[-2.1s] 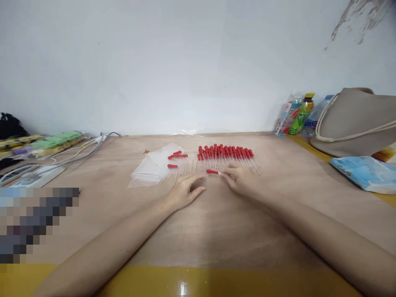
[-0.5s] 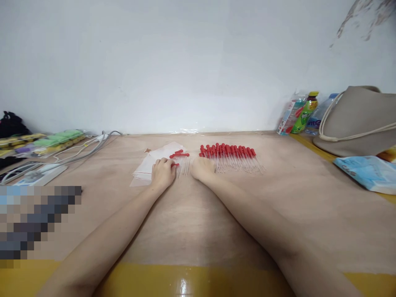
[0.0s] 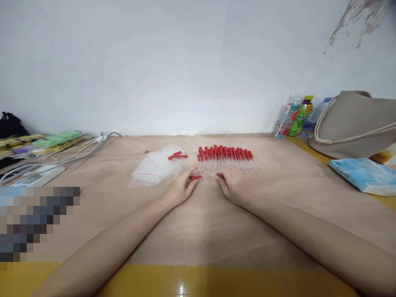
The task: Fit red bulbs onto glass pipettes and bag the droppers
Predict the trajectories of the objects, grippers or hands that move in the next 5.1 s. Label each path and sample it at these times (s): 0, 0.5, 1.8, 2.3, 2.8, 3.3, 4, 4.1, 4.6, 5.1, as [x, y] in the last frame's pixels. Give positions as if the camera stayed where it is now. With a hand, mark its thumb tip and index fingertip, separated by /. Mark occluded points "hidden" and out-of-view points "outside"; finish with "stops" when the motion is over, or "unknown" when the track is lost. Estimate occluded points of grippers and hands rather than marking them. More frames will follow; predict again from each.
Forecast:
red rubber bulb: [196, 177] [201, 181] [202, 184] [201, 187] [200, 185] [205, 167] [195, 154] stops
clear glass pipette: [213, 174] [215, 179] [214, 183] [213, 186] [211, 185] [216, 174] [195, 163] hidden hidden hidden
clear glass pipette: hidden hidden hidden hidden hidden hidden hidden [187, 167] [188, 167] [217, 169]
left hand: [196, 180]/[198, 170] [205, 183]/[206, 180] [207, 186]/[210, 182] [208, 188]/[211, 186] [208, 189]/[210, 183] [195, 177]/[192, 164] [189, 176]/[182, 166] [189, 176]/[181, 165] [179, 168]/[178, 157] [177, 157]/[179, 155]
right hand: [218, 178]/[215, 177] [222, 183]/[216, 181] [220, 185]/[215, 184] [217, 187]/[211, 187] [214, 185]/[211, 189] [217, 176]/[216, 178] [191, 161]/[196, 162] [187, 163]/[192, 164] [190, 164]/[193, 165] [221, 173]/[224, 175]

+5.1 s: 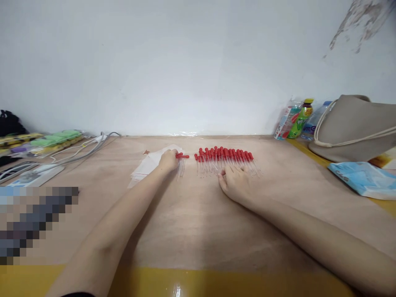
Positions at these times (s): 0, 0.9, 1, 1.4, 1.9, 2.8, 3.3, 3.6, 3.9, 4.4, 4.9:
red rubber bulb: [179, 154] [179, 159] [191, 172] [199, 179] [198, 179] [202, 182] [203, 187] [204, 187] [203, 184] [209, 156] [197, 155]
clear glass pipette: [218, 171] [217, 173] [216, 172] [213, 177] [211, 180] [213, 183] [212, 186] [211, 187] [211, 184] [217, 164] [199, 165]
left hand: [178, 158]/[179, 155] [179, 163]/[182, 154] [190, 173]/[194, 162] [199, 181]/[203, 175] [200, 182]/[203, 178] [204, 185]/[207, 179] [206, 190]/[209, 187] [206, 190]/[209, 186] [204, 187]/[208, 182] [191, 177]/[190, 169] [189, 177]/[188, 172]
right hand: [222, 174]/[224, 176] [222, 176]/[222, 176] [221, 178]/[217, 174] [219, 180]/[214, 179] [218, 183]/[213, 182] [216, 184]/[210, 181] [215, 188]/[210, 187] [213, 188]/[208, 188] [212, 187]/[207, 186] [214, 163]/[216, 171] [197, 158]/[198, 158]

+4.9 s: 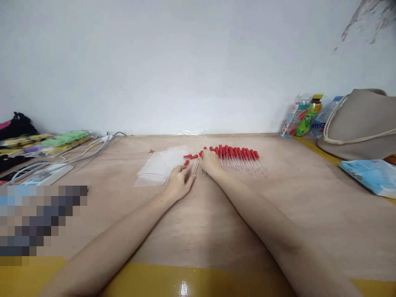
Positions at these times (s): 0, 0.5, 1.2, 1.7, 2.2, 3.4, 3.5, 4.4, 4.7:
red rubber bulb: [186, 163] [186, 164] [190, 166] [207, 180] [209, 183] [206, 186] [206, 188] [222, 144] [220, 148]
clear glass pipette: [196, 167] [190, 176] [221, 181] [223, 181] [220, 185] [219, 185] [219, 187] [225, 155] hidden
left hand: [194, 176]/[193, 171] [185, 167]/[190, 161] [192, 171]/[201, 164] [208, 183]/[208, 178] [212, 185]/[215, 184] [213, 188]/[212, 188] [213, 190]/[212, 188] [201, 179]/[193, 166] [201, 179]/[194, 166]
right hand: [201, 157]/[202, 157] [189, 171]/[193, 167] [225, 183]/[225, 184] [224, 184]/[221, 181] [224, 187]/[218, 185] [224, 185]/[223, 189] [224, 186]/[223, 190] [225, 151]/[223, 150] [216, 156]/[217, 160]

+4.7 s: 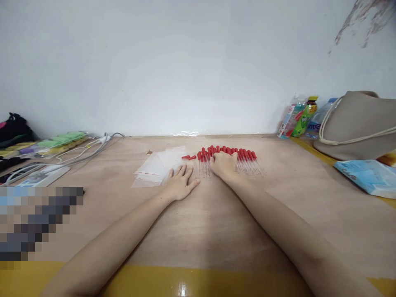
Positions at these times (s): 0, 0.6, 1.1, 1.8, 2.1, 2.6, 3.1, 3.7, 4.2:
red rubber bulb: [192, 157] [192, 157] [193, 157] [204, 181] [205, 181] [207, 184] [208, 185] stops
clear glass pipette: hidden [191, 170] [197, 167] [217, 181] [217, 181] [216, 183] [216, 184] [216, 186] [216, 188]
left hand: [199, 180]/[192, 167] [187, 172]/[188, 165] [195, 156]/[194, 157] [206, 185]/[202, 186] [209, 185]/[207, 179] [210, 186]/[213, 184] [209, 188]/[213, 184] stops
right hand: [214, 157]/[215, 161] [194, 167]/[198, 169] [198, 169]/[200, 168] [226, 185]/[217, 180] [225, 185]/[215, 180] [229, 186]/[213, 182] [224, 188]/[213, 185] [225, 187]/[214, 182] [219, 189]/[211, 186]

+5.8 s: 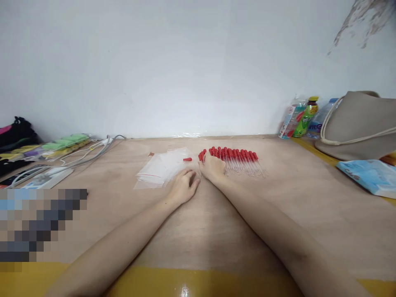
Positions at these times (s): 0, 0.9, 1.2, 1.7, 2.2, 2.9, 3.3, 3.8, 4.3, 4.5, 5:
red rubber bulb: [187, 159] [199, 175] [202, 186] [209, 184] [210, 184] [210, 189] [209, 188] [210, 188] [207, 189] [207, 191] [212, 174]
clear glass pipette: [200, 171] [221, 189] [220, 188] [222, 185] [220, 183] [220, 189] [219, 189] [222, 187] [220, 190] [220, 191] [225, 179]
left hand: [197, 178]/[196, 174] [200, 177]/[204, 174] [208, 191]/[205, 190] [209, 186]/[212, 185] [211, 186]/[214, 184] [213, 192]/[215, 192] [210, 188]/[213, 188] [212, 191]/[213, 187] [213, 193]/[213, 189] [214, 194]/[214, 191] [205, 189]/[205, 178]
right hand: [200, 161]/[205, 159] [223, 190]/[222, 186] [223, 189]/[224, 191] [227, 185]/[222, 183] [227, 188]/[216, 183] [227, 194]/[216, 189] [223, 192]/[214, 187] [225, 188]/[220, 184] [224, 192]/[220, 192] [222, 193]/[219, 194] [226, 180]/[227, 183]

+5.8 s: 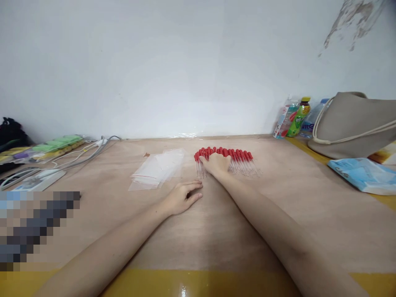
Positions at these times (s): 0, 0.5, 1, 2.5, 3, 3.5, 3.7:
clear plastic zip bag: [152, 170] [152, 170] [152, 170] [226, 189] [225, 191] [228, 192] [229, 192]
left hand: [202, 195]/[206, 187] [167, 169]/[168, 165] [164, 169]/[164, 165] [210, 195]/[203, 190] [201, 192]/[205, 190] [203, 199]/[215, 193] [204, 206]/[217, 197]
right hand: [201, 156]/[209, 162] [229, 185]/[238, 195] [231, 184]/[240, 194] [233, 173]/[234, 168] [220, 205]/[212, 186] [220, 206]/[212, 187] [223, 203]/[215, 186]

